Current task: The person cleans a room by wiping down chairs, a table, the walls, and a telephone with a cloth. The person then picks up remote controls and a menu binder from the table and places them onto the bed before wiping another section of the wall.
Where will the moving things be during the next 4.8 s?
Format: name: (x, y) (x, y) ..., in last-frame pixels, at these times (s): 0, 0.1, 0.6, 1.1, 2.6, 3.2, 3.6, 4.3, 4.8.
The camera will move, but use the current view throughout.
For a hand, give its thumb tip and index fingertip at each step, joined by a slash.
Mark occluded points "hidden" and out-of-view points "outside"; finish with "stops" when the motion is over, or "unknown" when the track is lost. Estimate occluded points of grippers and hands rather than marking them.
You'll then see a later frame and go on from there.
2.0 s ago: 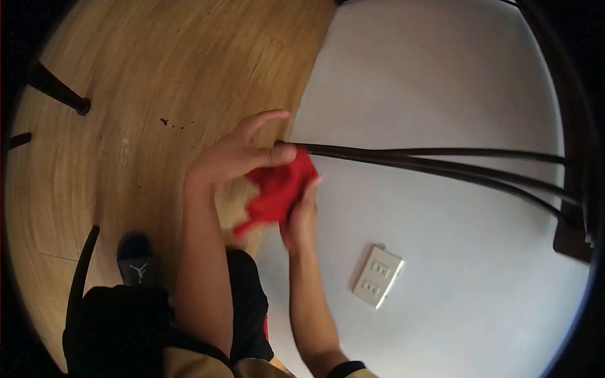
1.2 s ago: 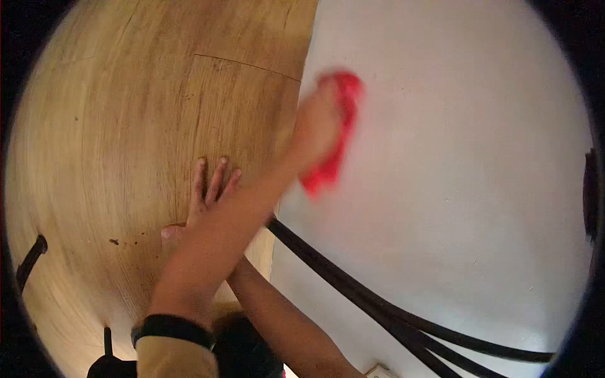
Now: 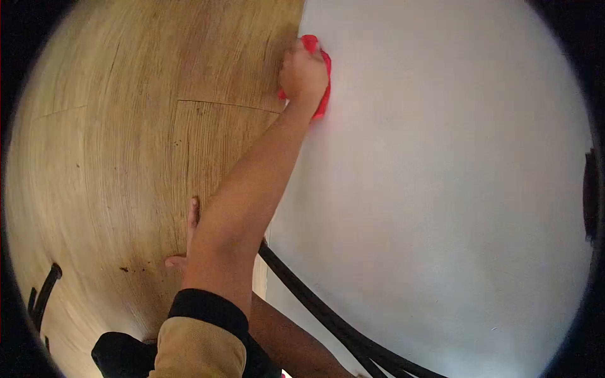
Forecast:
red cloth: (317, 74) (376, 75) (429, 94) (341, 39) (151, 51) (147, 41) (415, 44) (348, 68) (367, 3)
left hand: (335, 53)/(324, 50) (364, 62)/(354, 63) (397, 72)/(393, 61) (379, 20)/(381, 15) (148, 31)/(143, 22) (153, 24)/(149, 27) (393, 39)/(394, 26) (346, 30)/(334, 24) (354, 0)/(340, 3)

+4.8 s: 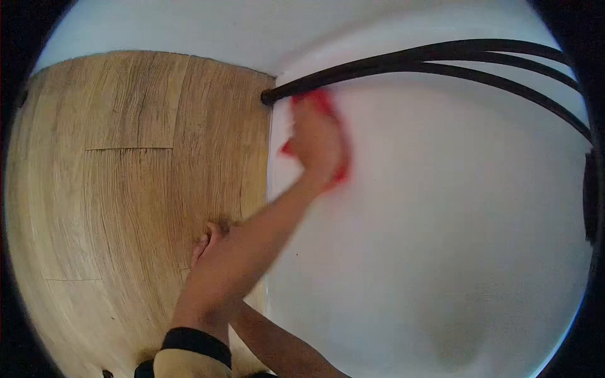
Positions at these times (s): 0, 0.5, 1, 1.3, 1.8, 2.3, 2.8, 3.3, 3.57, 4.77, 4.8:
red cloth: (329, 137) (431, 238) outside outside outside outside (164, 4) (140, 18) (176, 24) hidden hidden
left hand: (315, 139)/(302, 137) (400, 220)/(406, 198) outside (377, 1)/outside outside outside (181, 17)/(180, 1) (120, 12)/(107, 28) (146, 17)/(122, 47) unknown

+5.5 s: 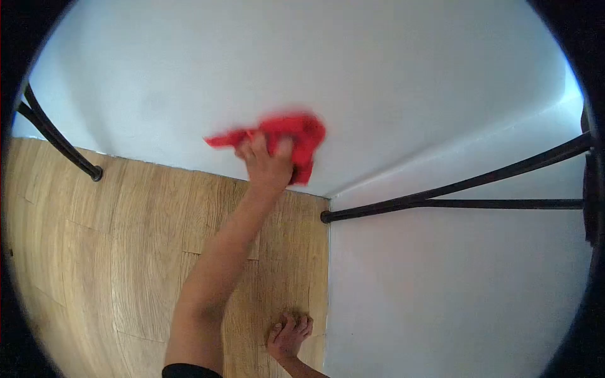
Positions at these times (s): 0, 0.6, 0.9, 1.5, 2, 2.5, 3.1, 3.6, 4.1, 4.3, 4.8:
red cloth: (284, 140) (275, 85) (422, 89) (143, 92) (133, 151) (168, 360) (170, 364) outside outside outside hidden
left hand: (276, 134)/(271, 120) (273, 90)/(265, 80) (408, 122)/(426, 117) (117, 91)/(116, 90) (138, 120)/(132, 119) (180, 366)/(165, 355) (178, 365)/(169, 361) unknown
right hand: (278, 325)/(289, 315) (277, 326)/(288, 315) (276, 326)/(288, 313) (280, 324)/(292, 314) (279, 325)/(292, 314) (279, 322)/(292, 310) (277, 353)/(309, 341) unknown

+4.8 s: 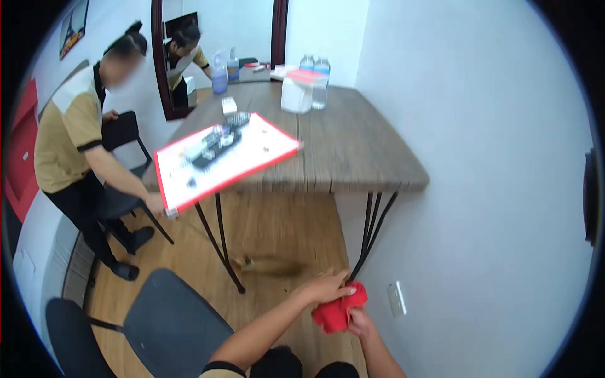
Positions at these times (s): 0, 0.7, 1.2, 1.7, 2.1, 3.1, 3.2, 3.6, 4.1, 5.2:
red cloth: (338, 308) outside hidden hidden hidden hidden hidden hidden hidden hidden
left hand: (357, 290)/(348, 272) (334, 152)/(331, 141) unknown
right hand: (340, 307)/(337, 296) outside unknown

